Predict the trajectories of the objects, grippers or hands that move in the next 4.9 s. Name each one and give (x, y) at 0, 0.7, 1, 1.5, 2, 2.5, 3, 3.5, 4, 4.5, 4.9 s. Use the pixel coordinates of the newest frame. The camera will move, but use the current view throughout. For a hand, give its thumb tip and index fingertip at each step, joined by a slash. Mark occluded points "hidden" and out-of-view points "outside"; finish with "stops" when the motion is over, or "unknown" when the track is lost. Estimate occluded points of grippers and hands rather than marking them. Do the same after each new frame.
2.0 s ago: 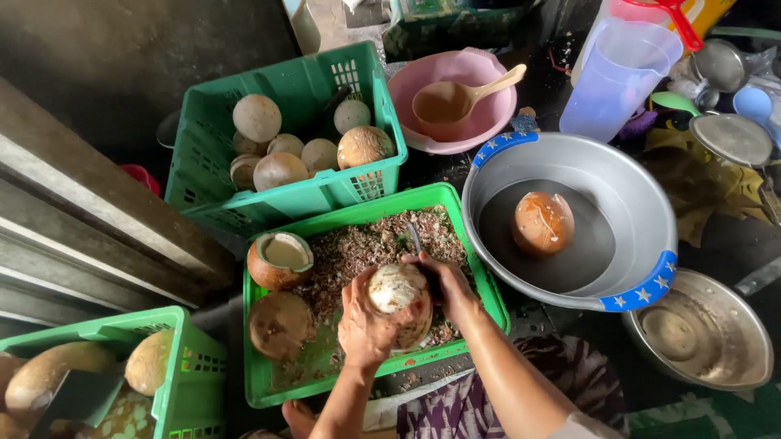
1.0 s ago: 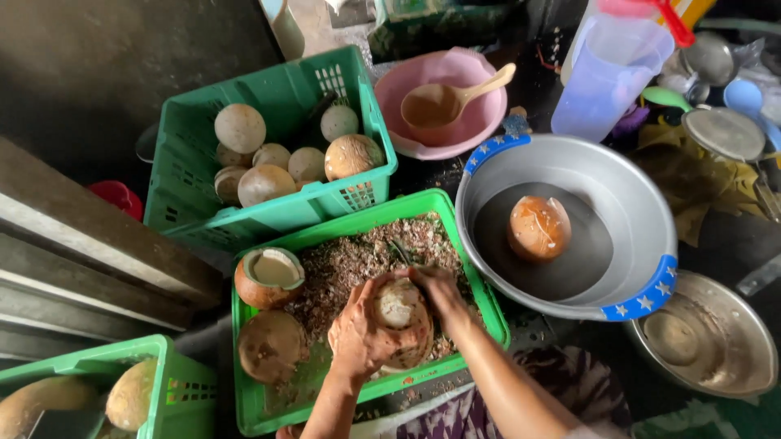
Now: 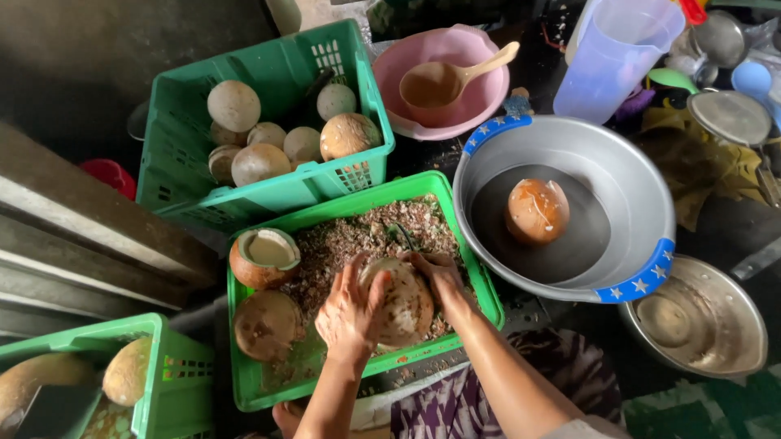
partly peeled coconut: (395, 301) (390, 304) (388, 310) (392, 312) (390, 310) (380, 310) (373, 315) (382, 302) (381, 316) (388, 305) (385, 304)
small dark metal peeler: (406, 241) (403, 255) (378, 268) (418, 244) (400, 247) (382, 278) (345, 295) (396, 249) (380, 279) (399, 251) (396, 251)
left hand: (384, 269)/(365, 254) (416, 320)/(389, 262) (417, 327)/(386, 267) (431, 341)/(385, 301) (420, 332)/(385, 265) (409, 332)/(390, 263) (411, 327)/(393, 264) (407, 324)/(367, 251) (419, 339)/(395, 263) (411, 333)/(391, 263) (408, 333)/(391, 262)
right hand: (398, 252)/(392, 257) (407, 269)/(401, 262) (389, 282)/(387, 274) (418, 248)/(405, 250) (401, 259)/(391, 258) (384, 293)/(385, 296) (369, 304)/(368, 299) (401, 267)/(394, 256) (392, 295)/(388, 293) (399, 263)/(396, 263) (397, 264)/(389, 257)

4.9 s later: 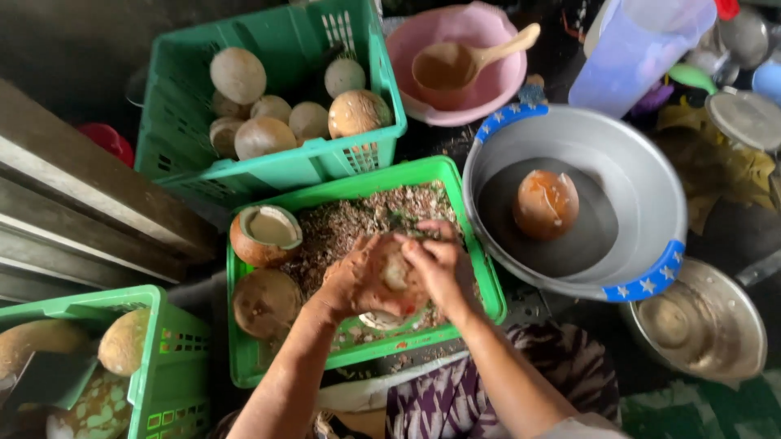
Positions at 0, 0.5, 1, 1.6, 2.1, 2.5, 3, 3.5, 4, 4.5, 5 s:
small dark metal peeler: (404, 229) (368, 278) (404, 223) (382, 247) (426, 223) (423, 263) (396, 221) (386, 252) (390, 236) (403, 225) (378, 237)
left hand: (411, 312)/(398, 241) (406, 299)/(396, 232) (413, 309)/(394, 235) (418, 308)/(393, 250) (434, 302)/(379, 256) (405, 321)/(372, 242) (404, 305)/(383, 243) (414, 321)/(377, 262) (407, 311)/(382, 245) (420, 323)/(389, 250) (411, 310)/(384, 243)
right hand: (405, 243)/(397, 235) (388, 290)/(386, 267) (404, 232)/(400, 232) (387, 262)/(388, 265) (429, 239)/(419, 244) (411, 257)/(407, 263) (402, 233)/(389, 239) (381, 268)/(378, 263) (386, 253)/(383, 248) (404, 244)/(395, 243) (386, 255)/(383, 247)

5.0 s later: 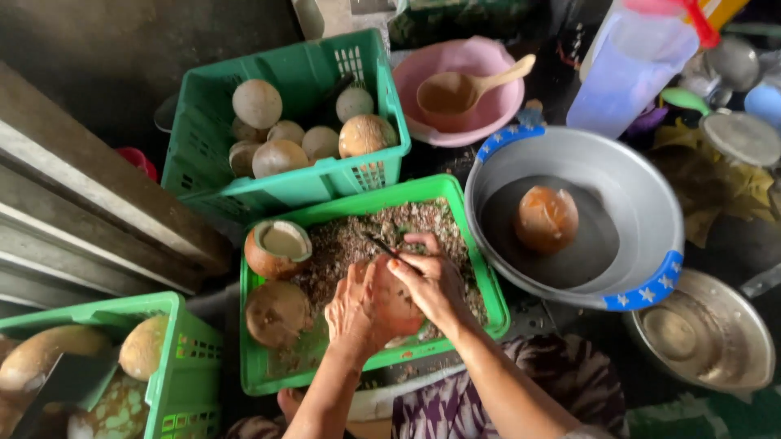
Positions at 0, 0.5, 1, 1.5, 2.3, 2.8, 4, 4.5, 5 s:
small dark metal peeler: (383, 249) (408, 254) (405, 256) (425, 227) (422, 236) (413, 235) (385, 278) (412, 238) (406, 238)
left hand: (415, 319)/(389, 255) (424, 324)/(375, 262) (405, 316)/(387, 263) (424, 330)/(379, 262) (409, 336)/(400, 253) (424, 323)/(395, 254) (421, 312)/(402, 255) (425, 327)/(402, 260) (418, 326)/(399, 259)
right hand: (391, 266)/(388, 259) (408, 266)/(403, 255) (396, 268)/(400, 273) (427, 243)/(419, 241) (418, 246)/(412, 253) (403, 242)/(398, 244) (399, 290)/(394, 287) (417, 258)/(412, 256) (400, 249)/(399, 254)

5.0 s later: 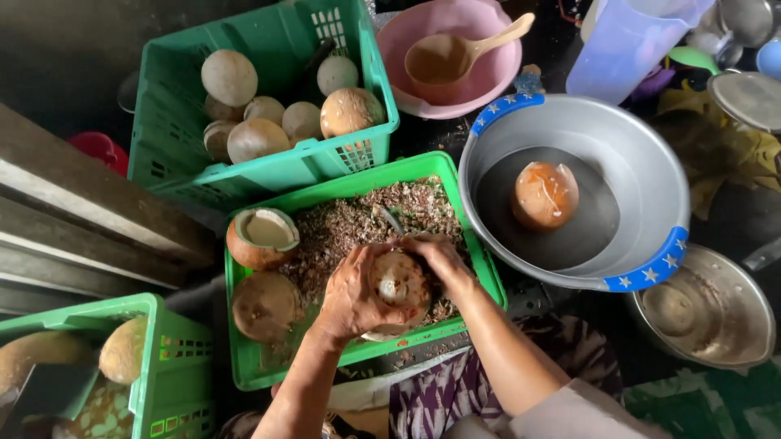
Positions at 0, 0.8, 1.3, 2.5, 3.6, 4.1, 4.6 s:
small dark metal peeler: (394, 224) (402, 248) (370, 256) (397, 227) (410, 225) (403, 245) (401, 240)
left hand: (409, 319)/(387, 249) (411, 301)/(366, 236) (415, 298)/(385, 241) (416, 309)/(384, 241) (423, 326)/(378, 240) (421, 300)/(384, 244) (421, 296)/(386, 246)
right hand: (388, 238)/(387, 241) (401, 257)/(395, 254) (385, 274)/(383, 262) (400, 246)/(396, 248) (410, 243)/(406, 249) (395, 254)/(388, 256) (390, 253)/(393, 262)

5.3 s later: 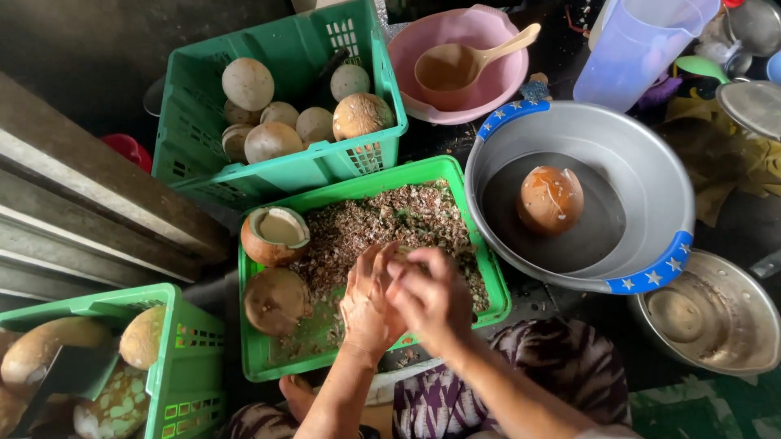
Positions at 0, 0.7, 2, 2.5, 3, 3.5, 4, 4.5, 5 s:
small dark metal peeler: (400, 263) (407, 219) (415, 237) (403, 227) (367, 275) (361, 277) (400, 225) (396, 217) (361, 278)
left hand: (413, 294)/(396, 245) (429, 308)/(396, 244) (417, 320)/(379, 245) (419, 318)/(389, 243) (413, 304)/(386, 244) (410, 301)/(392, 242) (413, 326)/(388, 246) (410, 332)/(391, 249) (411, 311)/(381, 247)
right hand: (395, 286)/(392, 273) (411, 237)/(405, 234) (422, 242)/(416, 249) (406, 241)/(398, 234) (384, 287)/(377, 273) (379, 285)/(381, 282) (389, 239)/(396, 255) (401, 225)/(391, 231) (381, 290)/(375, 279)

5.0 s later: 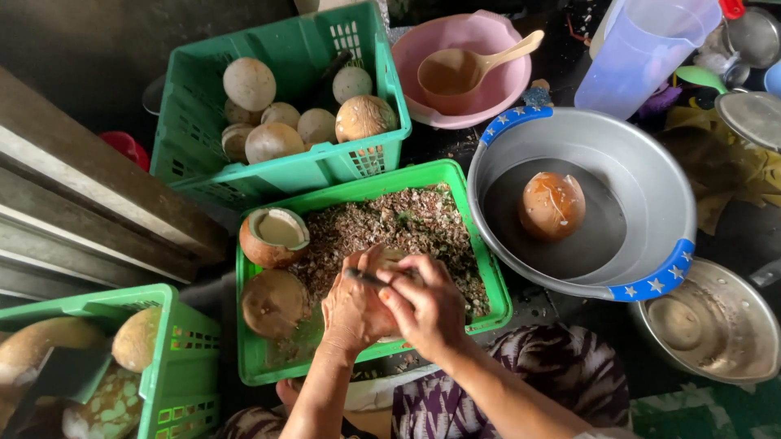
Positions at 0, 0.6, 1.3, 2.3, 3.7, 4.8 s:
partly peeled coconut: (387, 295) (398, 290) (399, 288) (400, 285) (393, 280) (400, 284)
small dark metal peeler: (365, 277) (395, 220) (408, 225) (412, 223) (413, 220) (407, 216)
left hand: (415, 311)/(386, 245) (423, 324)/(391, 246) (416, 322)/(392, 238) (424, 318)/(388, 244) (410, 292)/(372, 240) (417, 309)/(399, 239)
right hand: (385, 290)/(380, 278) (400, 238)/(395, 238) (409, 229)/(404, 239) (413, 231)/(403, 233) (418, 233)/(412, 232) (411, 234)/(405, 233)

